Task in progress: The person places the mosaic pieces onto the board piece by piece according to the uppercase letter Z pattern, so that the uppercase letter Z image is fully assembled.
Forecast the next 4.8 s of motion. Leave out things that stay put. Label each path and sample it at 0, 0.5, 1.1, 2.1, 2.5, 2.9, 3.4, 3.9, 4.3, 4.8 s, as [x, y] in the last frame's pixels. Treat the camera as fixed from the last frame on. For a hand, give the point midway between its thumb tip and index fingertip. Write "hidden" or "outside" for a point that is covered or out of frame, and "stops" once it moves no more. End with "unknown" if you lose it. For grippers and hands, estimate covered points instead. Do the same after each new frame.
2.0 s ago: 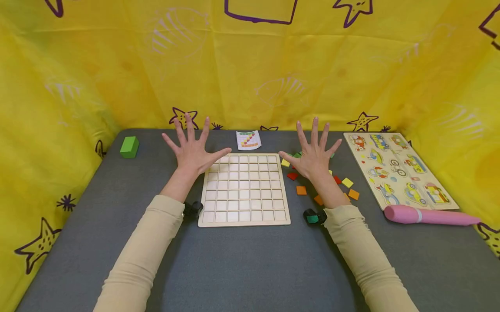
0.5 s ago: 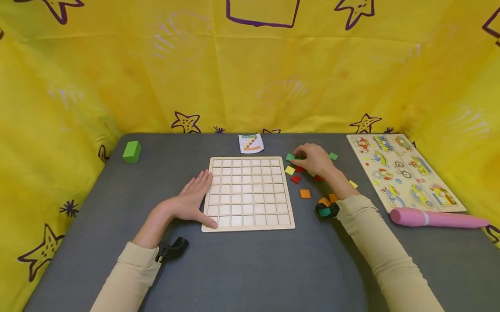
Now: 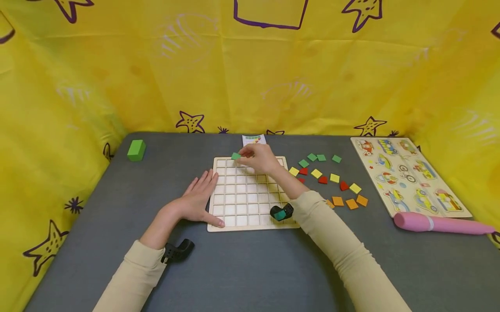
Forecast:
green square tile: [304, 163] [304, 163] [304, 163] [301, 157] [262, 153] [243, 161] stops
right hand: [236, 158] [230, 162] [251, 152] [301, 159] [263, 155] [242, 162] [241, 161] [244, 157] [295, 145] [314, 156]

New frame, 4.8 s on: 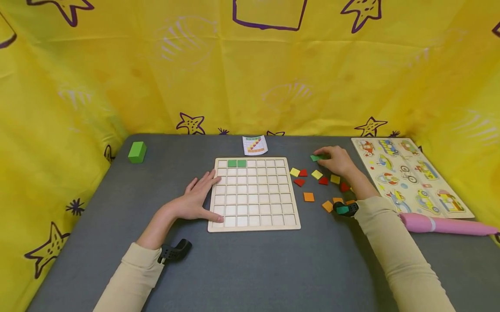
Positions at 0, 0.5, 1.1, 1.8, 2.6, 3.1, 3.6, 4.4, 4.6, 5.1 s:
green square tile: [315, 158] [306, 154] [258, 160] [251, 163] stops
green square tile: [323, 158] [323, 158] [323, 158] [323, 158] [319, 158] [308, 156] [271, 159] [261, 163] stops
right hand: [315, 157] [306, 155] [259, 163] [255, 162] [318, 157] [307, 155] [272, 162] [262, 161] [273, 157] [327, 157]

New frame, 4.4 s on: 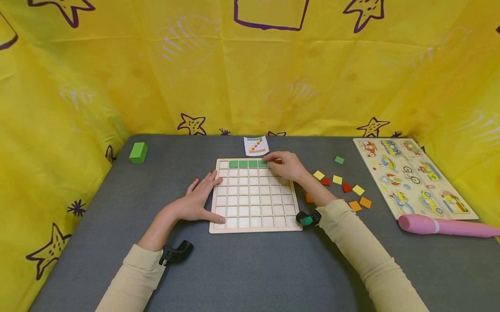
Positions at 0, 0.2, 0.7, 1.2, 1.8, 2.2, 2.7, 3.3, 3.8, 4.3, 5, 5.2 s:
green square tile: [339, 159] [339, 159] [334, 160] [329, 161] [310, 160] [277, 163] [271, 163] stops
red quarter-circle tile: [301, 183] [301, 183] [301, 183] [301, 183] [301, 183] [301, 183] [301, 183] [300, 182] [305, 179] [306, 179] [303, 177] [292, 176]
right hand: [264, 162] [275, 157] [329, 158] [327, 158] [308, 159] [274, 163] [271, 166] [297, 183] [302, 175] [304, 182] [300, 180] [289, 178]

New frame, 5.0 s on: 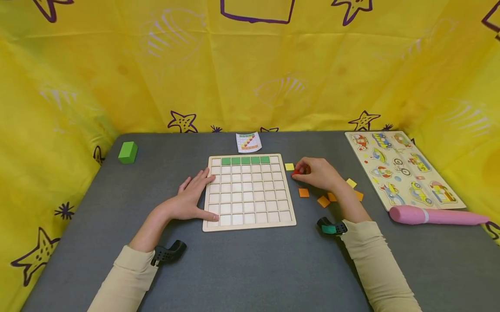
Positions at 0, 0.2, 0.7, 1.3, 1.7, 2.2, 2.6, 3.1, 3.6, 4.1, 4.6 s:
red quarter-circle tile: [295, 172] [285, 172] [269, 167] [265, 168] stops
yellow square tile: [289, 166] hidden hidden hidden [289, 168] [289, 168] [286, 161] [259, 167] stops
right hand: [292, 176] [282, 174] [265, 170] [266, 166] [286, 165] [290, 170] [287, 164] [260, 170] [255, 172] [269, 170] [298, 170]

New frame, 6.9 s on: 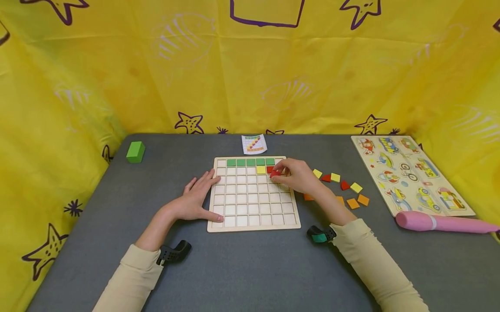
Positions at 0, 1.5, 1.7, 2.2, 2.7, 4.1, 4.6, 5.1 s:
red quarter-circle tile: [275, 173] [261, 178] stops
yellow square tile: hidden [316, 173] [315, 173] [307, 174] [291, 173] [251, 179] stops
right hand: [271, 177] [305, 173] [314, 174] [306, 177] [290, 176] [254, 180] [302, 177] [319, 178]

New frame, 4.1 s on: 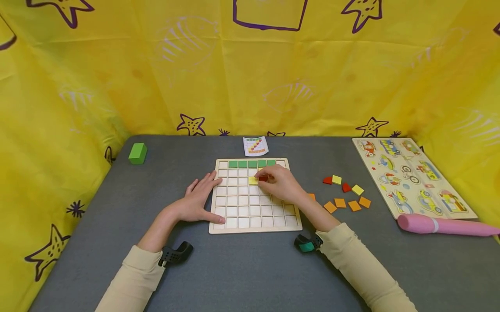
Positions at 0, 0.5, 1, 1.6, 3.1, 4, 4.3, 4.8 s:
red quarter-circle tile: [327, 180] [325, 180] [323, 180] [307, 178] [271, 184] [254, 189] stops
right hand: [255, 181] [304, 178] [321, 180] [306, 179] [266, 188] [253, 190] [258, 189] [295, 182]

